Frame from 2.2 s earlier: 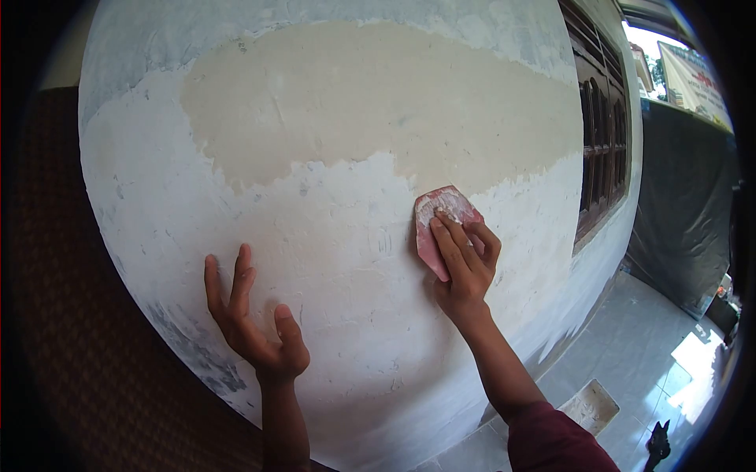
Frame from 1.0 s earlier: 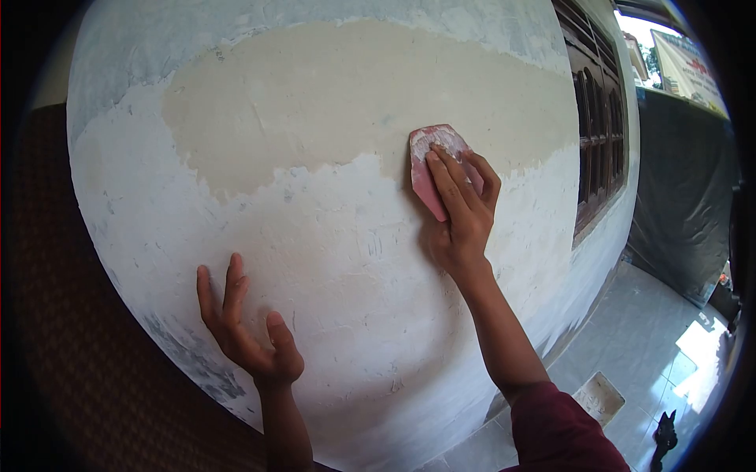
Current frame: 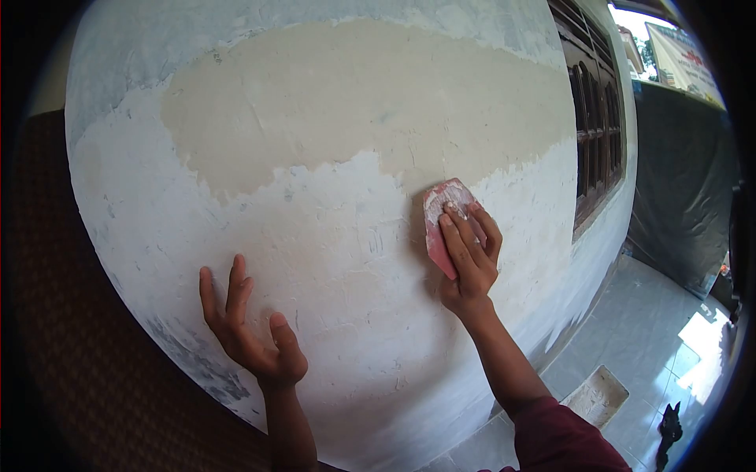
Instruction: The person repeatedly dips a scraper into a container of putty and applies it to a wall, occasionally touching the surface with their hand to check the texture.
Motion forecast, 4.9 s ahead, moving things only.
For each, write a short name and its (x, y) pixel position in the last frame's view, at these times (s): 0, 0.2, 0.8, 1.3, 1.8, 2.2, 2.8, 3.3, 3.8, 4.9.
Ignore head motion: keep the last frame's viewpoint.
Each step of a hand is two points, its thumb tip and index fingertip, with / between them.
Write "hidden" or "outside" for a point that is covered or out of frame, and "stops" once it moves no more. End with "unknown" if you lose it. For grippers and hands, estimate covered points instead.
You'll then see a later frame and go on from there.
pink plastic putty scraper: (450, 224) (429, 181) (443, 205) (430, 237) (408, 203) (434, 226) (465, 226) (450, 241) (443, 209) (443, 186)
right hand: (437, 244)/(440, 216) (433, 209)/(422, 175) (439, 231)/(430, 198) (432, 265)/(419, 233) (418, 232)/(401, 197) (433, 251)/(422, 221) (457, 245)/(450, 219) (449, 268)/(441, 234) (446, 238)/(431, 201) (454, 217)/(440, 182)

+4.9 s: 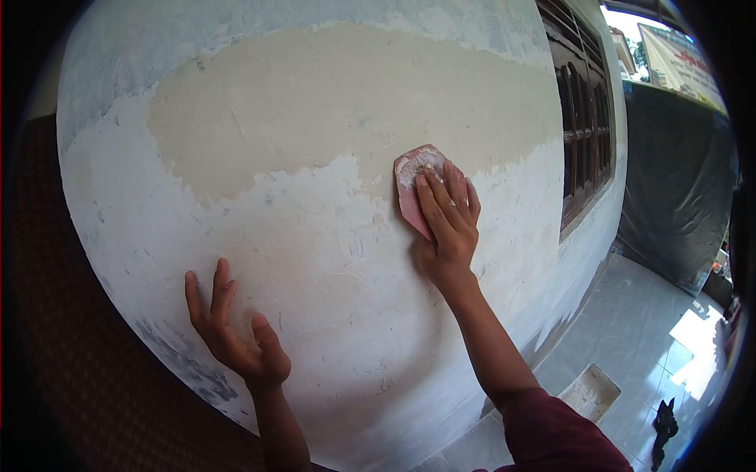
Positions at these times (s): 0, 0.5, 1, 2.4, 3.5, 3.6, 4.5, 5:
pink plastic putty scraper: (423, 189) (447, 237) (444, 248) (401, 221) (437, 272) (450, 275) (589, 301) (634, 355)
left hand: (259, 312)/(232, 284) (260, 313)/(233, 284) (257, 312)/(233, 284) (256, 313)/(233, 284) (257, 318)/(233, 289) (256, 320)/(231, 291) (534, 310)/(533, 283) (601, 346)/(606, 327)
right hand: (435, 219)/(420, 185) (441, 260)/(432, 229) (439, 266)/(429, 241) (397, 243)/(388, 213) (442, 287)/(430, 264) (457, 289)/(448, 264) (590, 316)/(587, 296) (632, 363)/(635, 348)

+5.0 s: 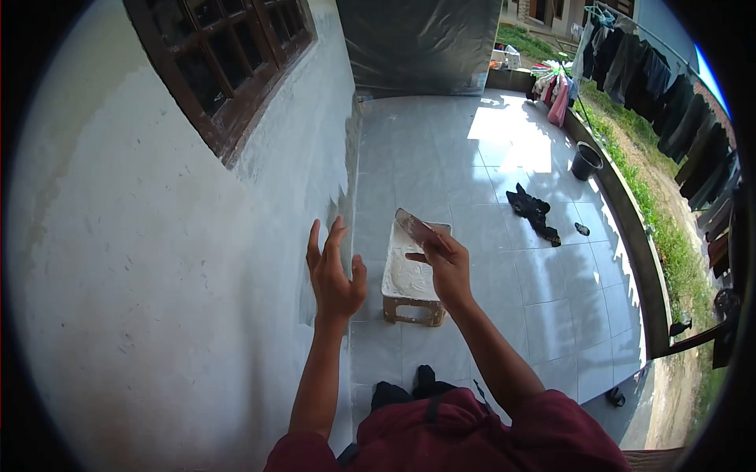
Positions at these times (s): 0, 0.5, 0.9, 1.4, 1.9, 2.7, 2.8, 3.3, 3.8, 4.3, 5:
pink plastic putty scraper: (421, 232) (456, 283) (431, 303) (431, 312) (437, 309) (445, 320) (448, 312) (426, 290) (428, 291) (413, 290) (434, 313)
left hand: (355, 259)/(344, 232) (400, 285)/(398, 263) (400, 306)/(400, 287) (402, 313)/(403, 294) unknown
right hand: (423, 243)/(414, 223) (458, 289)/(456, 275) (431, 314)/(428, 296) (430, 324)/(428, 308) (439, 311)/(439, 310) (448, 323)/(447, 320) (451, 315)/(449, 311) (425, 297)/(425, 292) (428, 301)/(420, 293) (414, 296)/(410, 290) (440, 327)/(429, 315)

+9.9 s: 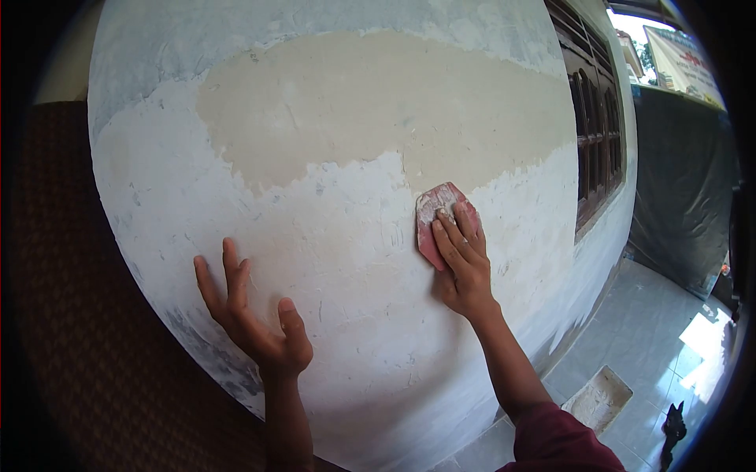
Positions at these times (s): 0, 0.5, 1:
pink plastic putty scraper: (445, 222) (442, 190) (441, 210)
right hand: (451, 258)/(433, 223) (449, 223)/(436, 189) (447, 249)/(429, 211)

